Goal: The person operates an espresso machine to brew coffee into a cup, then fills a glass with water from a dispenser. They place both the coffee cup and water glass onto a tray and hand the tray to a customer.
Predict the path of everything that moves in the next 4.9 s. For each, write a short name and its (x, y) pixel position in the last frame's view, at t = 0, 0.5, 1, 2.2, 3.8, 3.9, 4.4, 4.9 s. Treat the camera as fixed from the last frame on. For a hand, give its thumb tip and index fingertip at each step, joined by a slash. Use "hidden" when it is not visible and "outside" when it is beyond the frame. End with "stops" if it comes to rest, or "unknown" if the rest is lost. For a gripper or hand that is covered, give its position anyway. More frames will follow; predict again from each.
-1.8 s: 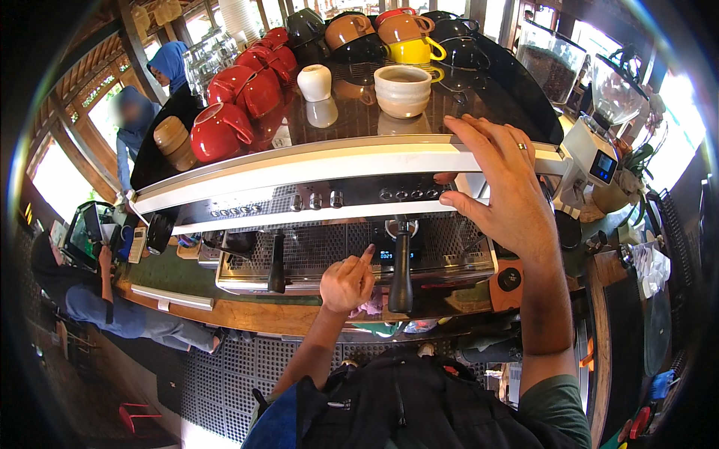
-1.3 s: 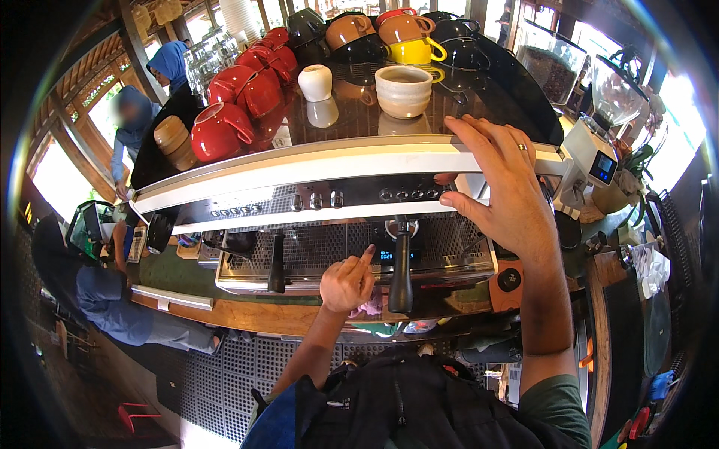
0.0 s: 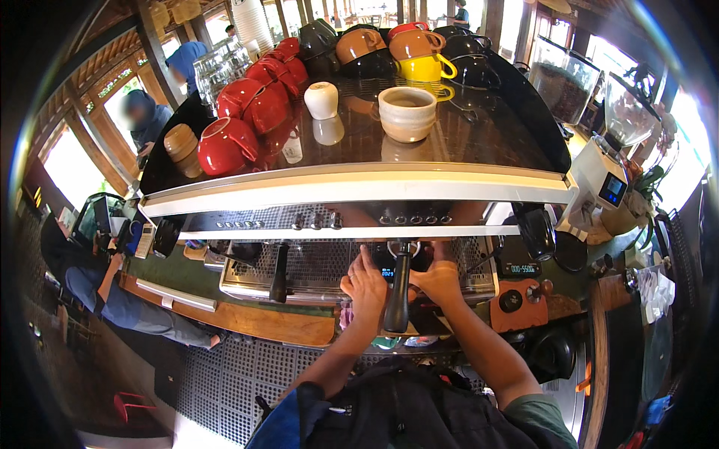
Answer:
small black espresso cup: hidden hidden hidden (494, 339) (637, 413) (638, 413) (641, 409) (649, 411)
black digital scale with blue display: (389, 264) (383, 256) (344, 261) (333, 258) stops
left hand: (386, 272)/(359, 247) (384, 265)/(359, 244) (353, 279)/(307, 246) (381, 359)/(388, 349) (572, 404)/(594, 392) (574, 404)/(595, 391) (568, 405)/(590, 392) (512, 389)/(515, 389)
right hand: (400, 270)/(429, 234) (392, 263)/(418, 233) (393, 263)/(418, 236) (481, 348)/(518, 331) (635, 407)/(641, 415) (635, 408)/(642, 414) (637, 408)/(646, 403) unknown

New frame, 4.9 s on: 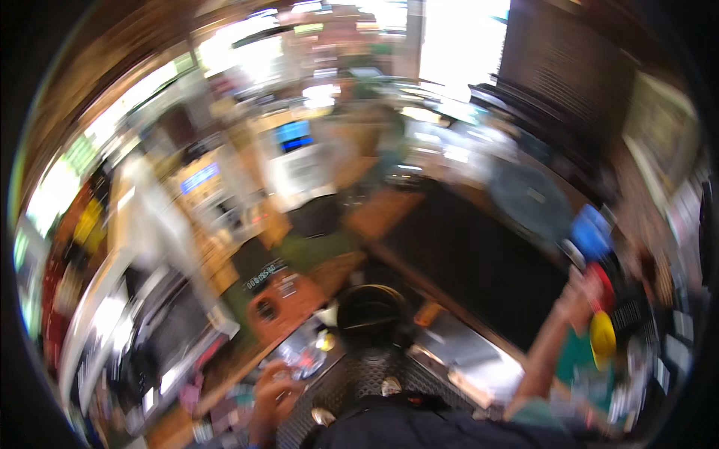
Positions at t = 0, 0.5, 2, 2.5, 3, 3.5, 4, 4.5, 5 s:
left hand: (302, 386)/(302, 385) (197, 411)/(194, 403) unknown
right hand: (584, 274)/(593, 274) (471, 248)/(472, 244) (211, 394)/(214, 381) outside/(117, 441) unknown

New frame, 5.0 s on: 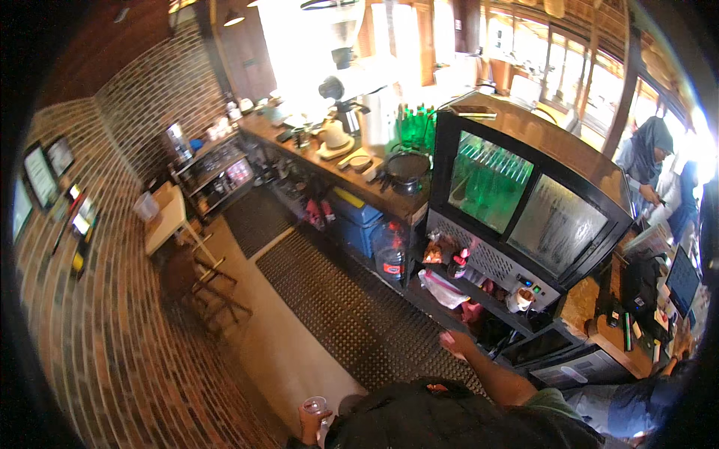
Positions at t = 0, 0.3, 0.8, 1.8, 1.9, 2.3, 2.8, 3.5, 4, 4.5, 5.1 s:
clear drinking glass: (316, 407) (335, 270) (408, 166) (412, 152) stops
left hand: (328, 406)/(313, 398) (339, 283)/(333, 265) (400, 166)/(404, 159) (407, 170)/(414, 162) stops
right hand: (439, 339)/(441, 336) (361, 267)/(364, 244) (390, 171)/(413, 164) (400, 151)/(422, 149) stops

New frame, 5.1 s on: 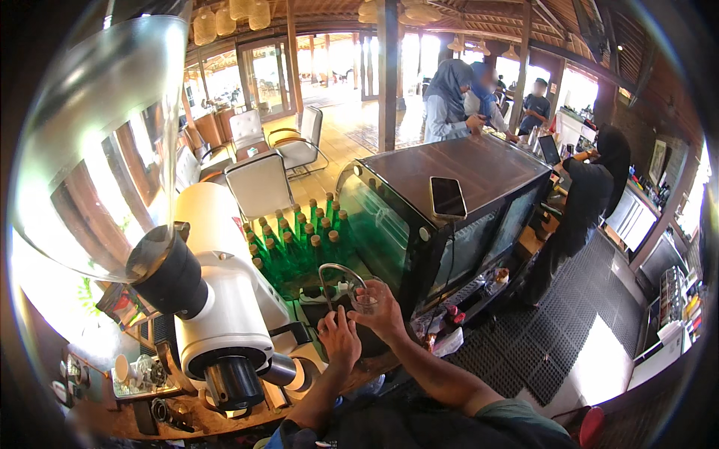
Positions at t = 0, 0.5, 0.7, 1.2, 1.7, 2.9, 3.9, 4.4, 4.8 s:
clear drinking glass: (368, 297) (365, 301) (370, 300) (368, 306) (368, 314) (369, 293) stops
right hand: (348, 314)/(364, 285) (348, 316)/(364, 284) (350, 317)/(368, 286) (353, 325)/(367, 295) (353, 333)/(369, 301) (349, 314)/(368, 278) stops

